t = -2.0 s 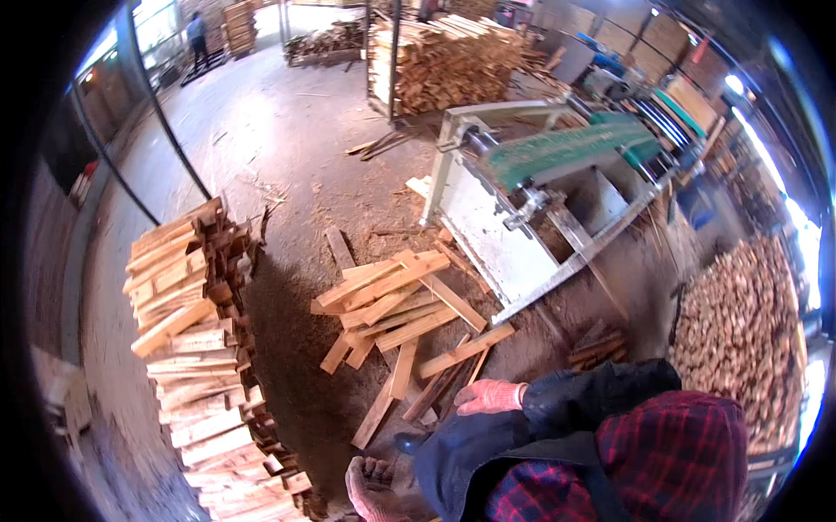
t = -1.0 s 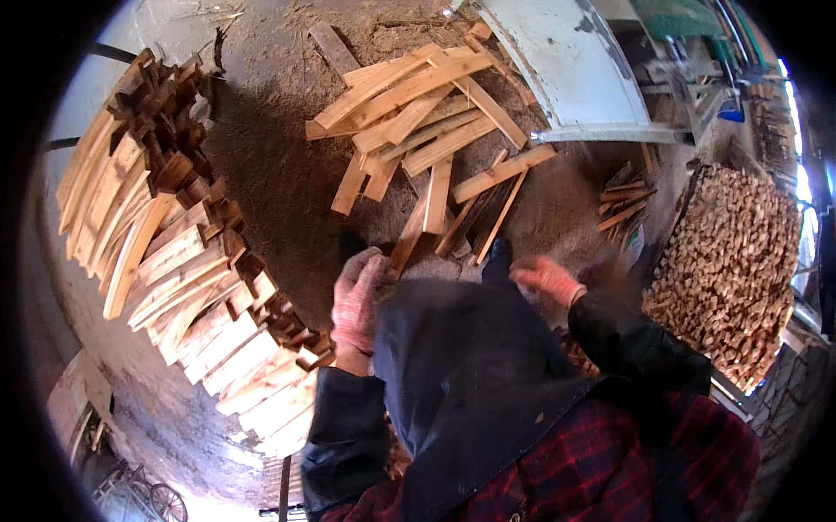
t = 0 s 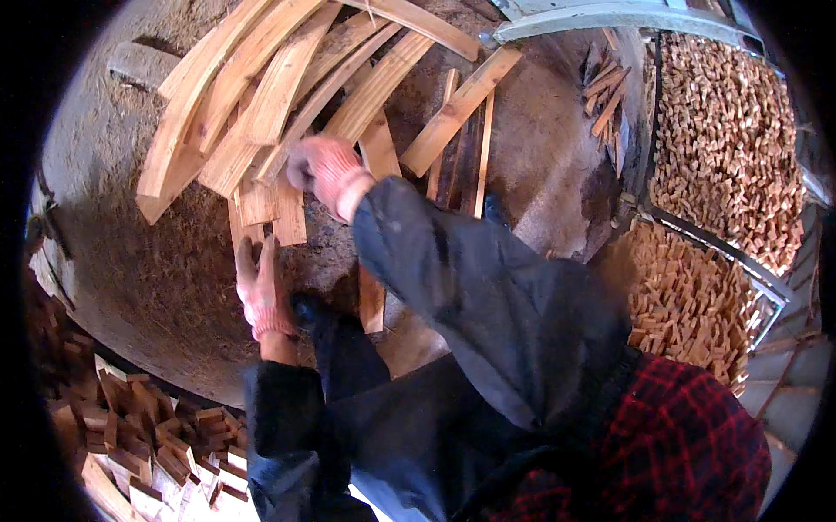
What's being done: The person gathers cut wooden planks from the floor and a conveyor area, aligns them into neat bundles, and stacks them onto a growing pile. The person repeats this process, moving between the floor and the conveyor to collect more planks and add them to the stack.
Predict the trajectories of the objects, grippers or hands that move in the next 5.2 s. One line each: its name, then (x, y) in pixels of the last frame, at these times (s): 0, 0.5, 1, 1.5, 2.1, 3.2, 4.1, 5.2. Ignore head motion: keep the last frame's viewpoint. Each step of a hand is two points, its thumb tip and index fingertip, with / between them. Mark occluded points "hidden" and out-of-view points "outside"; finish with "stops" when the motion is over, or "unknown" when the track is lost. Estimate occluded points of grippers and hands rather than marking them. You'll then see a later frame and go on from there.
bundle of dark thin wood strips: (468, 150) (468, 150) (468, 150) (468, 150) (468, 150) (463, 187) (603, 202) (643, 93)
narrow wooden slat: (372, 281) (366, 214) (389, 262) (431, 218) (443, 196) (439, 189) (589, 221) hidden
left hand: (269, 243)/(252, 236) (390, 284)/(369, 271) (398, 280)/(382, 270) (475, 245)/(440, 231) (440, 175)/(411, 161) (486, 178)/(475, 194) (647, 223)/(629, 214) (669, 139)/(652, 135)
right hand: (290, 147)/(284, 156) (288, 129)/(285, 132) (420, 350)/(400, 333) (473, 232)/(471, 230) (476, 188)/(467, 194) (484, 203)/(460, 205) (621, 212)/(611, 204) (646, 141)/(636, 140)

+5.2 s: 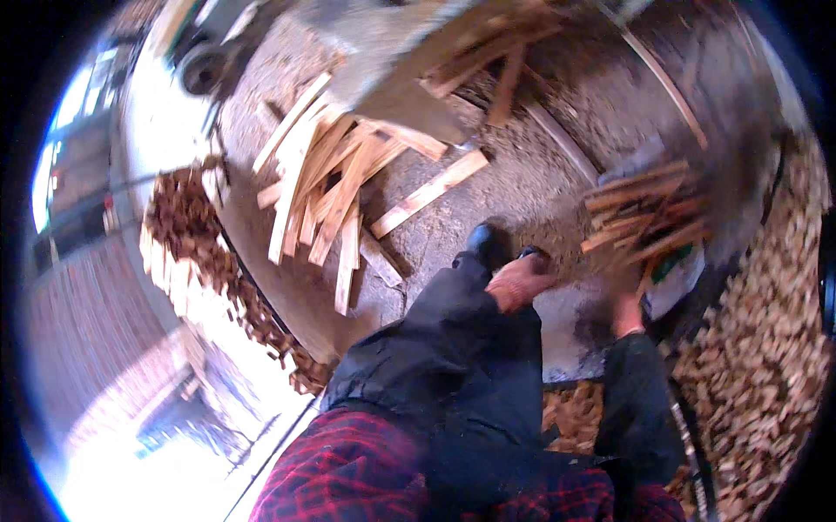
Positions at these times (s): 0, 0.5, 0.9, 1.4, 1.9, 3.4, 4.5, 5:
bundle of pale wooden planks: hidden hidden hidden hidden (367, 261) (342, 267) (347, 263) (347, 262)
pale wooden plank: hidden hidden hidden hidden hidden hidden (277, 231) (315, 296)
left hand: (552, 282)/(546, 272) (383, 285)/(390, 279) (341, 271)/(353, 265) (358, 243)/(367, 236) (355, 275)/(357, 258) (333, 284)/(337, 269) (351, 257)/(358, 272) (348, 264)/(356, 270)
right hand: (618, 282)/(611, 277) (451, 233)/(477, 222) (355, 219)/(346, 192) (359, 198)/(337, 176) (382, 239)/(364, 221) (357, 251)/(348, 232) (305, 199)/(276, 191) (313, 261)/(288, 254)

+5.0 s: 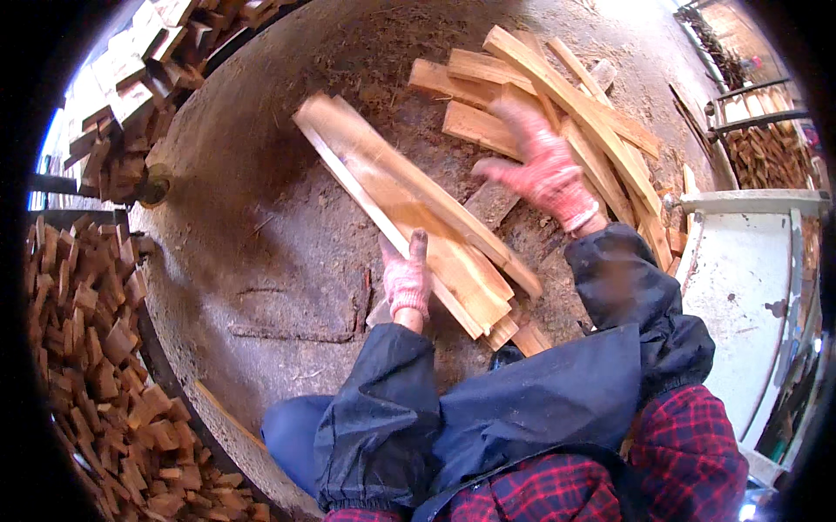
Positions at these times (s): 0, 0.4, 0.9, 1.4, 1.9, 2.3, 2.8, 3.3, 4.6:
bundle of pale wooden planks: (415, 219) (408, 225) (399, 227) (433, 235) (426, 235) (428, 239) (440, 239) (426, 239) (423, 231)
pale wooden plank: (411, 202) (408, 190) (408, 190) (469, 251) (442, 244) (442, 248) (455, 261) (446, 260) hidden
pale wooden plank: (575, 107) (558, 95) (479, 133) (462, 219) (460, 217) (458, 222) (474, 242) (468, 248) hidden
short dark wood scrap: (544, 181) (544, 181) (544, 181) (544, 181) (544, 181) (544, 181) (565, 193) (639, 182) hidden
long knotty wooden plank: hidden hidden hidden hidden hidden hidden (611, 151) (611, 151) (557, 141)
left hand: (424, 233)/(388, 231) (427, 234)/(383, 234) (402, 232)/(368, 241) (419, 221)/(392, 224) (411, 225)/(370, 223) (411, 223)/(373, 222) (414, 226)/(381, 225) (398, 217)/(382, 224) (409, 222)/(382, 220)
right hand: (479, 175)/(496, 106) (568, 131)/(586, 98) (507, 193)/(516, 152) (460, 240)/(473, 225) (565, 179)/(593, 145) (591, 160)/(615, 133) (532, 188)/(548, 172) (627, 163)/(637, 149) (543, 208)/(574, 200)

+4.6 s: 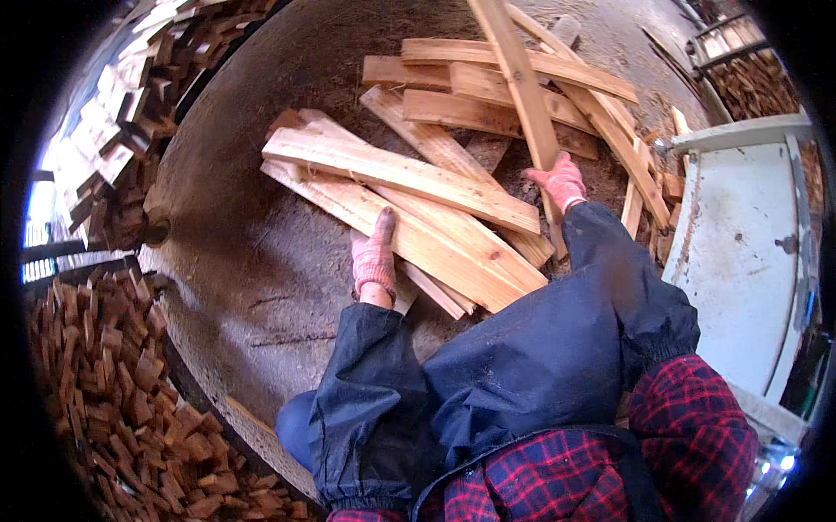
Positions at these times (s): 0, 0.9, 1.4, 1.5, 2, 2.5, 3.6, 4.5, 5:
bundle of pale wooden planks: (408, 215) (414, 212) (406, 207) (413, 210) (410, 207) (408, 202) (418, 203) (427, 203) (411, 208)
long knotty wooden plank: (528, 104) (421, 198) (415, 194) (419, 194) hidden hidden hidden hidden hidden
wide knotty wooden plank: (516, 94) (516, 94) (503, 105) (476, 87) (409, 197) (405, 202) (424, 200) (419, 200) (407, 203)
pale wooden plank: (522, 61) (522, 61) (522, 61) (522, 61) (522, 61) (512, 64) (418, 176) (459, 199) hidden
left hand: (390, 210)/(369, 213) (412, 216)/(348, 213) (403, 218)/(344, 218) (413, 219)/(343, 225) (412, 211)/(350, 217) (407, 216)/(345, 219) (423, 206)/(369, 225) (414, 209)/(352, 217) (403, 214)/(346, 220)
right hand: (525, 172)/(557, 159) (464, 221)/(470, 168) (505, 131)/(509, 90) (465, 119)/(483, 73) (459, 177)/(475, 152) (508, 115)/(505, 58) (518, 115)/(521, 75) (485, 187)/(490, 174) (530, 163)/(568, 143)

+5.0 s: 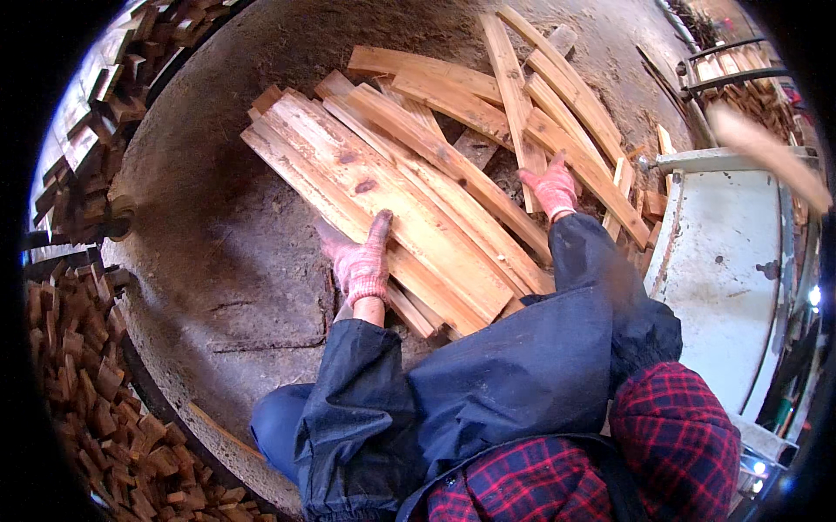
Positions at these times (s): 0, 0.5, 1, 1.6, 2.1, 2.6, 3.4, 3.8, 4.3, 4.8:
bundle of pale wooden planks: (392, 211) (411, 207) (395, 211) (398, 210) (400, 203) (396, 218) (392, 215) (401, 204) stops
pale wooden plank: (515, 111) (522, 118) (475, 142) (472, 161) hidden hidden hidden hidden hidden hidden
long pale wooden plank: hidden (527, 175) (527, 175) (463, 116) (457, 152) (422, 180) (426, 178) (440, 169) (439, 166) (430, 168)
left hand: (383, 218)/(320, 219) (399, 212)/(331, 209) (391, 217)/(318, 221) (395, 219)/(322, 226) (386, 218)/(317, 223) (366, 234)/(314, 235) (365, 187)/(318, 180) (355, 215)/(325, 224) (352, 206)/(338, 221) (309, 225)/(346, 202)
right hand: (519, 173)/(560, 156) (514, 184)/(531, 182) (511, 250)/(533, 204) (489, 164)/(494, 137) (480, 159)/(470, 162) (448, 208)/(440, 198) (431, 175)/(445, 179) (459, 168)/(445, 190) (462, 161)/(445, 172) (441, 165)/(429, 185)

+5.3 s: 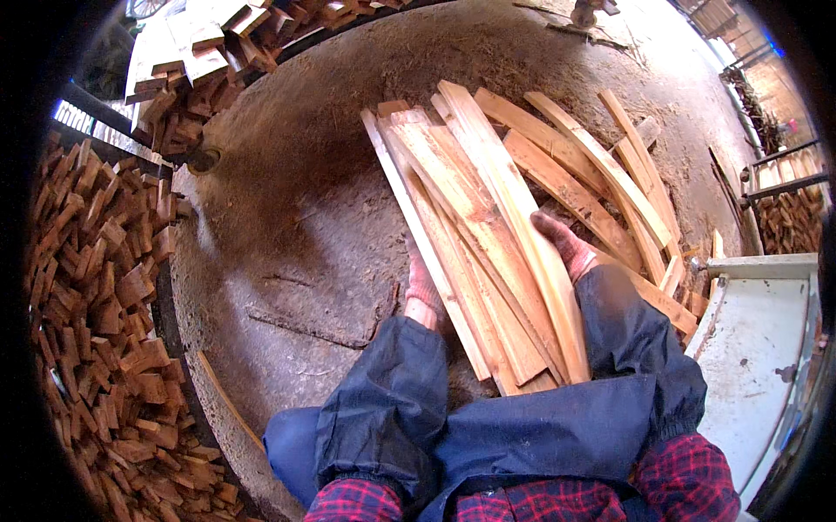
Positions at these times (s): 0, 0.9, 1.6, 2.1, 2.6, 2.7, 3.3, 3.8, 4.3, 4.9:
bundle of pale wooden planks: (477, 241) (513, 21) outside (268, 23) (258, 5) outside outside stops
long pale wooden plank: (604, 163) (604, 163) (604, 163) (604, 163) (604, 163) (604, 163) (604, 163) (604, 163) (597, 160) (522, 123)

